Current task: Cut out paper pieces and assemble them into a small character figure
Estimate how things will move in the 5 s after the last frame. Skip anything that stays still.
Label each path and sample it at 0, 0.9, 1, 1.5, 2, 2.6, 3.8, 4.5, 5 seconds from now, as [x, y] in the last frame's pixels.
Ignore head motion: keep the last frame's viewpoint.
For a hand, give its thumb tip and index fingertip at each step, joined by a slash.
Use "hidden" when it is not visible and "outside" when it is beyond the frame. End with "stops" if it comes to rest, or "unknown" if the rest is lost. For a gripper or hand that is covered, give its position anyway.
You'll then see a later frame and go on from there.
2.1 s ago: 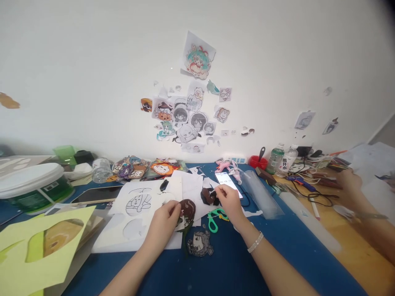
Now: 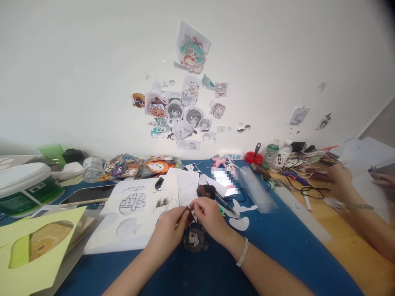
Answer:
brown paper hair piece (rounded fringe): [189, 210] [188, 208] [187, 208] [192, 209] [183, 200] [186, 203] stops
left hand: [188, 210]/[186, 226] [187, 211]/[191, 215] [186, 212]/[190, 217] [187, 214]/[192, 219] [180, 199]/[181, 198] [188, 205]/[186, 202] [188, 208]/[189, 207] stops
right hand: [199, 202]/[192, 206] [191, 207]/[188, 202] [191, 208]/[186, 204] [203, 198]/[198, 204] [211, 187]/[212, 195] [197, 201]/[194, 206] [197, 204]/[197, 211] [197, 201]/[194, 204] [195, 201]/[193, 206]

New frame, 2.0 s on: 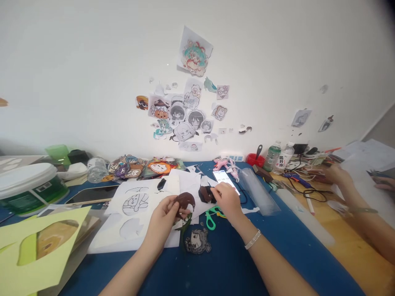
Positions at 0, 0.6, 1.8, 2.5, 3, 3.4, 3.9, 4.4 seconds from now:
brown paper hair piece (rounded fringe): [186, 201] [189, 204] [189, 206] [188, 206] [188, 206] [189, 208] [185, 207] [174, 200]
left hand: [183, 200]/[184, 199] [191, 206]/[189, 203] [191, 209]/[192, 208] [189, 208]/[190, 207] [191, 206]/[190, 207] [191, 207]/[193, 203] [182, 205]/[185, 200] [173, 199]/[178, 193]
right hand: [214, 188]/[214, 196] [200, 202]/[197, 207] [199, 205]/[199, 212] [200, 202]/[197, 206] [197, 202]/[196, 207] [203, 201]/[200, 207] [203, 204]/[198, 205] [210, 193]/[208, 197]

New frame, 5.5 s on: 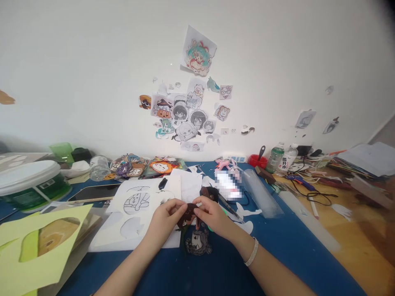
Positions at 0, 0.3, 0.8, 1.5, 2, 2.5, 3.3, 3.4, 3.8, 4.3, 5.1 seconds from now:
brown paper hair piece (rounded fringe): [188, 211] [185, 205] [182, 203] [187, 203] [186, 200] [181, 197] [183, 199] [185, 200] [176, 195] [192, 209] [183, 203]
brown paper hair piece (long curved): [206, 192] [206, 192] [202, 194] [196, 193] [185, 204] [180, 204] [181, 208] [182, 209] [174, 204] [192, 224] [179, 215]
left hand: [188, 205]/[188, 211] [180, 199]/[175, 210] [180, 196]/[176, 204] [182, 204]/[182, 199] [183, 198]/[182, 200] [178, 198]/[177, 194] [180, 200]/[180, 198] [182, 201]/[182, 200] [172, 196]/[172, 192] [193, 212]/[192, 203] [179, 201]/[178, 199]
right hand: [193, 210]/[190, 210] [209, 193]/[206, 194] [210, 200]/[202, 199] [202, 199]/[201, 198] [194, 211]/[196, 215] [210, 198]/[208, 191] [200, 205]/[200, 203] [196, 208]/[196, 208] [201, 205]/[202, 203] [198, 206]/[196, 205] [208, 201]/[209, 188]

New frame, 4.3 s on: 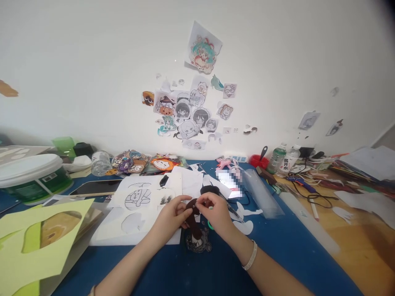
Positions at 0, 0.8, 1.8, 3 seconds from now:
brown paper hair piece (rounded fringe): [193, 206] [184, 200] [192, 204] hidden
brown paper hair piece (long curved): [193, 222] [180, 212] [189, 218] [232, 223]
black paper hair backing piece: [210, 191] [208, 194] [203, 214] [243, 225]
left hand: [194, 209]/[193, 200] [180, 198]/[179, 196] [188, 204]/[188, 198] [168, 230]/[174, 200]
right hand: [199, 204]/[197, 203] [209, 199]/[210, 186] [201, 198]/[196, 197] [230, 211]/[220, 215]

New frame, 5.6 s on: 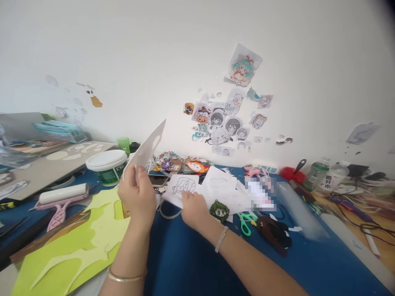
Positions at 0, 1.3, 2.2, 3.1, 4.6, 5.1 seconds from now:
white template sheet with line drawing and cut-out holes: [146, 153] [177, 197] [200, 197] stops
thin roll of white double-sided tape: [170, 207] [225, 199] [230, 205] [223, 199] [238, 213] [237, 214]
left hand: [139, 170]/[139, 185] [201, 203]/[203, 203] [232, 206]/[231, 212] [227, 202]/[230, 206] [195, 202]/[192, 194] [200, 211]/[197, 196]
right hand: [185, 209]/[183, 192] [230, 204]/[229, 208] [240, 201]/[236, 198] [251, 198]/[244, 202] [247, 196]/[247, 196] [247, 194]/[248, 195]

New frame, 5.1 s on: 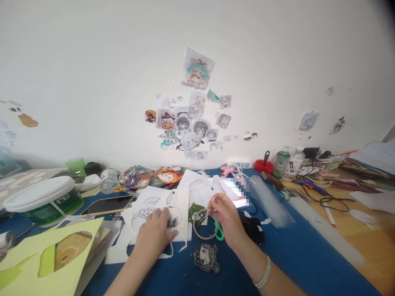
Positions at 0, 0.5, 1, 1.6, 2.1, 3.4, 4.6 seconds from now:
cream paper face cutout with eyes: [172, 219] [182, 206] [194, 216] [192, 219] [195, 217] [202, 223] [191, 214]
left hand: [170, 230]/[168, 213] [174, 202]/[188, 197] [186, 212]/[203, 211] [205, 232]/[206, 223] [208, 236]/[208, 221] [206, 235]/[209, 232] [195, 220]/[196, 228]
right hand: [212, 201]/[214, 202] [206, 212]/[210, 201] [204, 218]/[208, 204] [204, 221]/[200, 205] [204, 218]/[207, 194] [208, 208]/[206, 212] [199, 217]/[193, 220]

